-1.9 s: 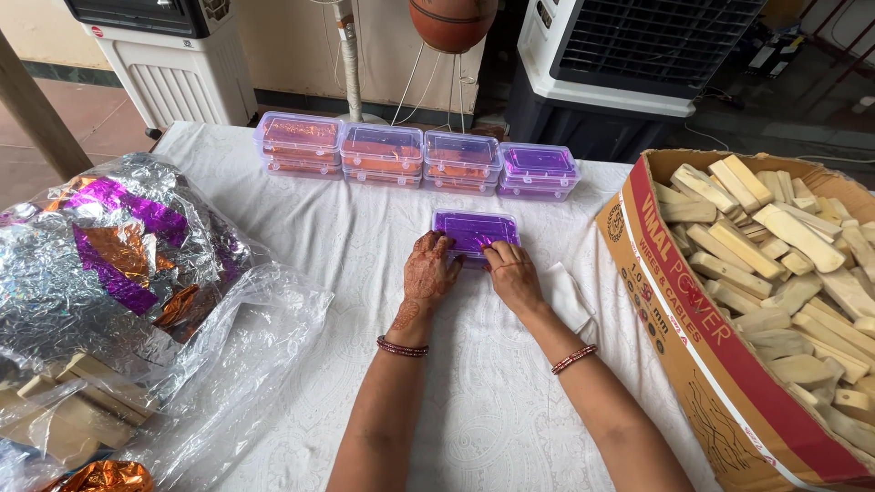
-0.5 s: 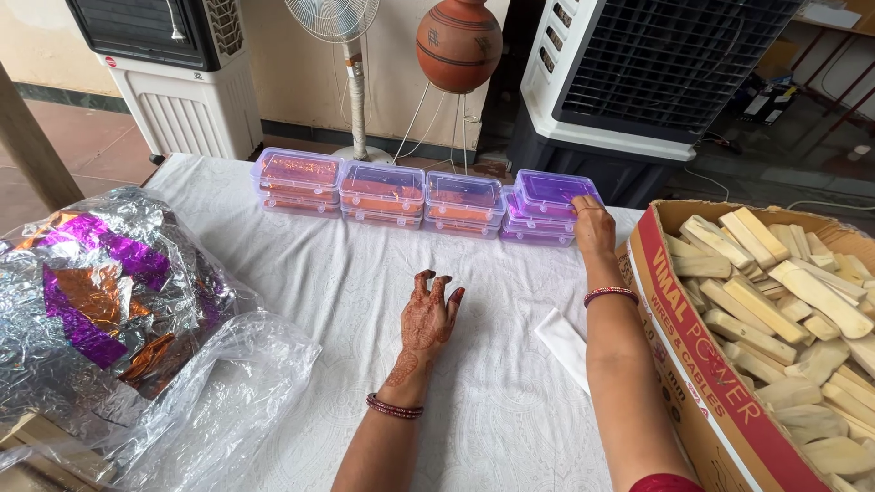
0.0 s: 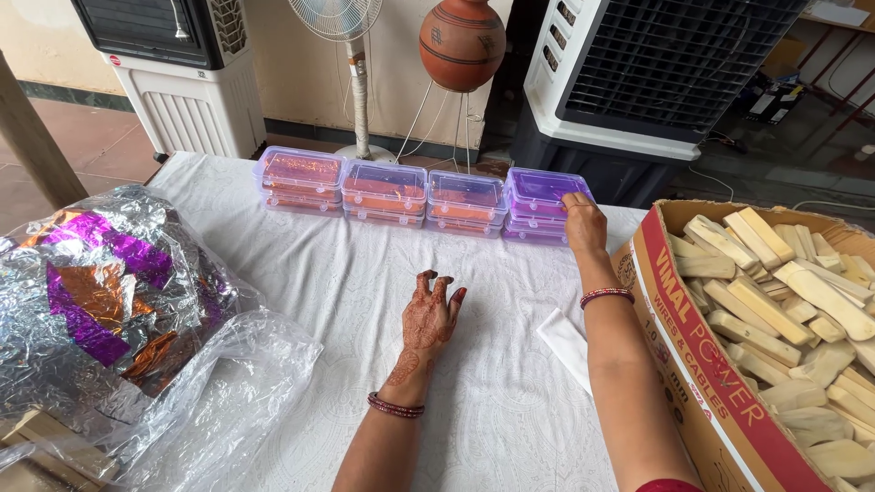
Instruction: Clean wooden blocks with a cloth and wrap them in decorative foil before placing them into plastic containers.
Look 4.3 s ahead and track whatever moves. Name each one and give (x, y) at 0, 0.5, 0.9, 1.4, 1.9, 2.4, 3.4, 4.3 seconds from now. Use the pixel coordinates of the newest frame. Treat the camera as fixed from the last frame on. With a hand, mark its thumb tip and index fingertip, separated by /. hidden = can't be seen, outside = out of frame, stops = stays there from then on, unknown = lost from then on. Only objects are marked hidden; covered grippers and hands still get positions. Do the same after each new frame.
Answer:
purple plastic container: (548, 193) (546, 191) (557, 215) stops
white wiping cloth: (565, 346) (565, 346) (565, 346) (565, 346) (565, 346) (534, 342) (468, 334) (530, 335)
pale wooden block: hidden hidden hidden hidden (777, 426) (561, 393) (474, 376) (514, 359)
pale wooden block: hidden hidden hidden hidden (777, 399) (562, 366) hidden (475, 368)
left hand: (463, 292)/(449, 282) (462, 290)/(446, 280) (458, 323)/(446, 317) (477, 362)/(460, 339) (475, 382)/(463, 348) (476, 373)/(463, 329) (488, 394)/(458, 321) (498, 370)/(507, 356)
right hand: (570, 208)/(564, 201) (572, 212)/(566, 197) (654, 172)/(678, 150) (775, 460)/(746, 382) (809, 461)/(786, 392) (579, 414)/(571, 360) (483, 371)/(484, 354) (563, 329)/(557, 329)

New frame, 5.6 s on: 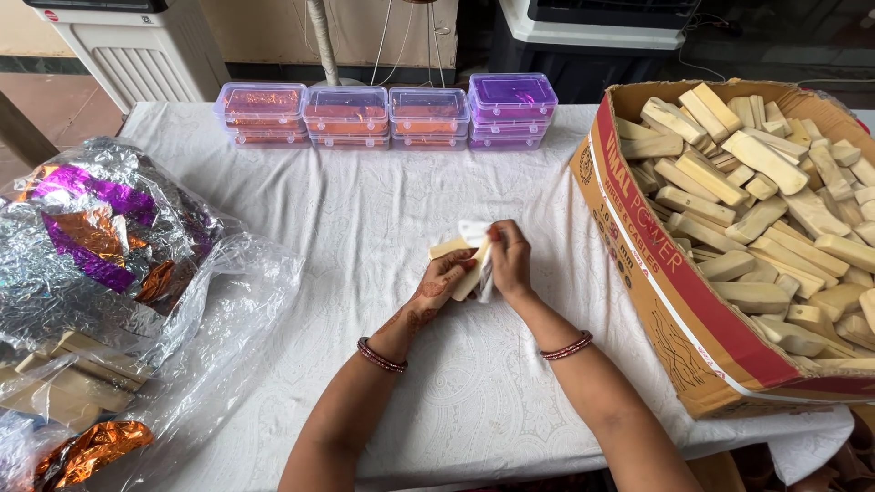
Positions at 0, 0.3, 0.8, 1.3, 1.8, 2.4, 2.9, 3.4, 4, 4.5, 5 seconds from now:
white wiping cloth: (480, 253) (448, 218) (452, 232) (478, 252) (476, 259) (461, 255) (428, 244) (489, 242) (475, 247) (470, 266) (476, 284)
pale wooden block: (472, 269) (458, 267) (439, 264) (452, 260) (451, 271) (453, 277) (453, 258) (452, 239) (449, 250) (459, 295) (455, 296)
left hand: (467, 265)/(475, 253) (434, 253)/(449, 246) (417, 244)/(441, 237) (447, 251)/(456, 240) (449, 260)/(458, 255) (446, 259)/(457, 249) (418, 244)/(437, 242) (444, 236)/(446, 214) (437, 242)/(448, 228) (450, 289)/(455, 269) unknown
right hand: (490, 231)/(487, 234) (436, 277)/(442, 253) (453, 261)/(455, 233) (482, 227)/(485, 215) (466, 235)/(473, 234) (455, 250)/(465, 234) (428, 287)/(420, 258) (504, 230)/(496, 216) (482, 241)/(477, 221) (465, 242)/(473, 240) (459, 248)/(466, 246)

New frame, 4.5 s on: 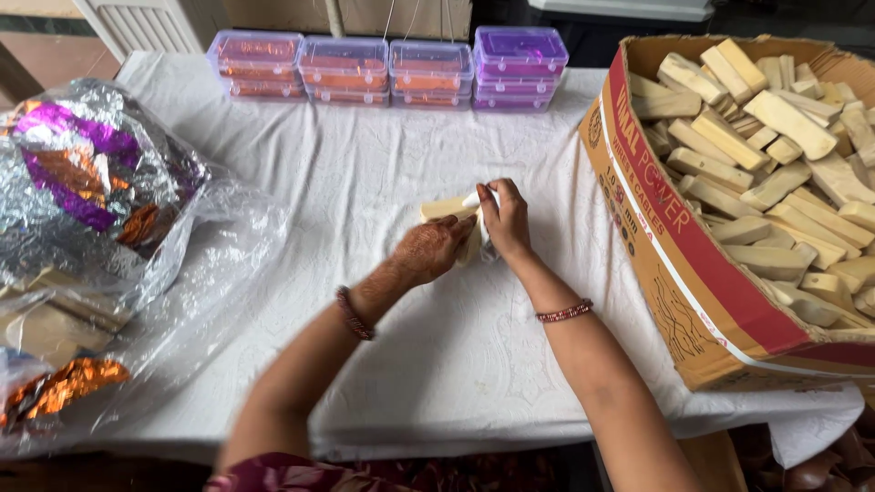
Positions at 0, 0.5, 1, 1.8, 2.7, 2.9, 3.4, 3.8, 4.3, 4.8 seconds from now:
white wiping cloth: (481, 212) (484, 228) (486, 216) (506, 182) (481, 190) (498, 185) (476, 220) (462, 178) (453, 188) (450, 197)
pale wooden block: (446, 209) (446, 209) (446, 209) (446, 209) (465, 171) (471, 201) (452, 197) (453, 189) (454, 178) (456, 167)
right hand: (478, 189)/(486, 188) (471, 195)/(479, 195) (473, 191)/(481, 189) (506, 171)/(498, 167) (478, 192)/(475, 170) (477, 186)/(479, 156) (463, 210)/(474, 185) (441, 226)/(435, 192) (442, 219)/(438, 197) (443, 220)/(439, 188)

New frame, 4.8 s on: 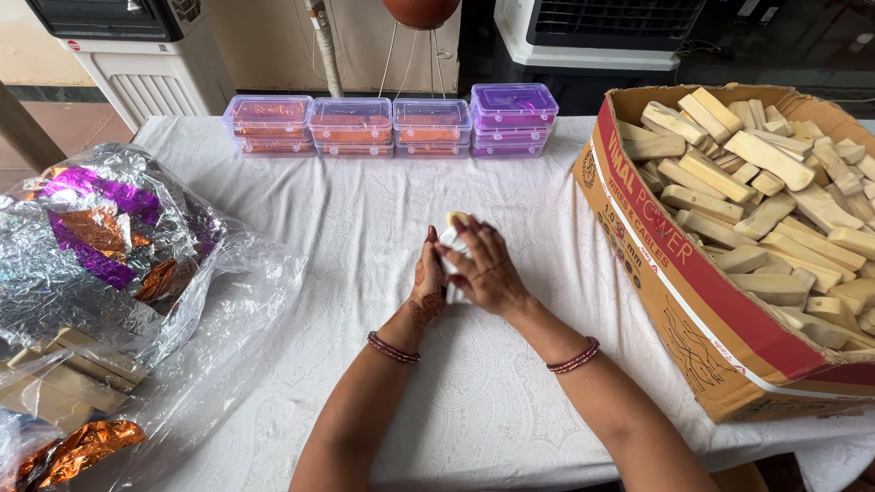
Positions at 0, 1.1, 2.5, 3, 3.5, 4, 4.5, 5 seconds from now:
white wiping cloth: (453, 253) (458, 270) (493, 268) (490, 266) (483, 272) (475, 251) (468, 255) (465, 259)
pale wooden block: (458, 225) hidden (446, 229) (472, 249) (470, 255) hidden hidden hidden
left hand: (435, 232)/(462, 230) (437, 236)/(464, 233) (429, 230)/(424, 212) (471, 246)/(471, 230) (479, 259)/(478, 249) (467, 251)/(478, 254) (457, 255)/(470, 253) (451, 245)/(467, 242)
right hand: (446, 275)/(441, 245) (445, 274)/(445, 233) (485, 234)/(486, 210) (505, 221)/(504, 199) (480, 242)/(478, 212) (459, 265)/(458, 224) (447, 283)/(445, 236) (441, 282)/(435, 246)

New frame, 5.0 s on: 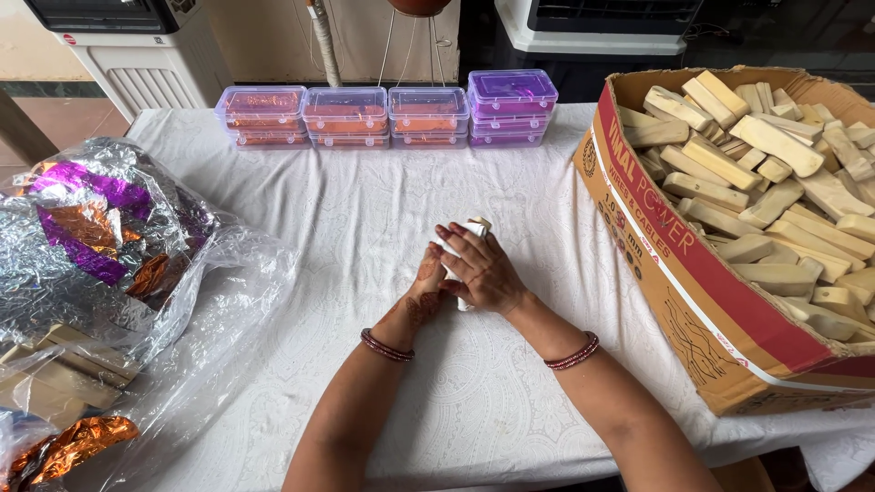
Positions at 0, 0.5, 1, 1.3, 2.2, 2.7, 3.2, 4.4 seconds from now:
white wiping cloth: (466, 253) (461, 256) (490, 264) (458, 249) (478, 278) (484, 254) (484, 244) (468, 258)
pale wooden block: hidden (450, 242) (463, 258) (462, 256) (456, 251) (453, 253) (458, 251) (458, 240)
left hand: (452, 239)/(467, 237) (436, 239)/(453, 228) (459, 247)/(466, 233) (442, 225)/(455, 236) (448, 243)/(456, 231) (440, 238)/(449, 225) (450, 241)/(454, 225) (466, 251)/(458, 228)
right hand: (442, 276)/(436, 240) (458, 264)/(452, 228) (492, 224)/(490, 207) (432, 269)/(428, 226) (478, 249)/(476, 216) (477, 237)/(481, 205) (483, 236)/(495, 195) (458, 268)/(454, 219)

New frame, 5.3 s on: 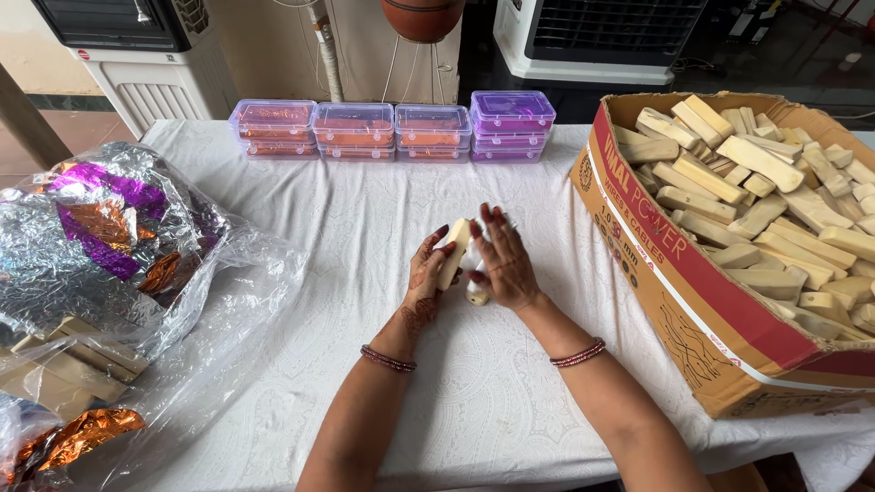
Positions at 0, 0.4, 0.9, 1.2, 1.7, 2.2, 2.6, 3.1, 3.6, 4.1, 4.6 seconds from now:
white wiping cloth: (479, 257) (476, 260) (453, 253) (474, 261) (464, 270) (457, 258) (459, 263) (456, 287) stops
pale wooden block: (453, 253) (457, 262) (439, 234) (455, 256) (442, 254) (440, 236) (449, 231) (452, 235) (443, 240) (436, 239) (458, 236)
left hand: (446, 246)/(448, 230) (446, 250)/(458, 244) (404, 239)/(438, 232) (450, 249)/(451, 233) (431, 246)/(442, 236) (421, 245)/(441, 240) (440, 242)/(447, 231) (430, 250)/(443, 234) (430, 251)/(445, 236) (416, 247)/(437, 234) (438, 249)/(451, 237)
right hand: (466, 275)/(471, 221) (461, 279)/(467, 220) (437, 306)/(429, 251) (452, 276)/(457, 224) (449, 289)/(452, 239) (441, 305)/(431, 254) (438, 284)/(435, 238) (441, 299)/(438, 249) (444, 308)/(445, 251) (428, 315)/(426, 255) (446, 311)/(443, 252)

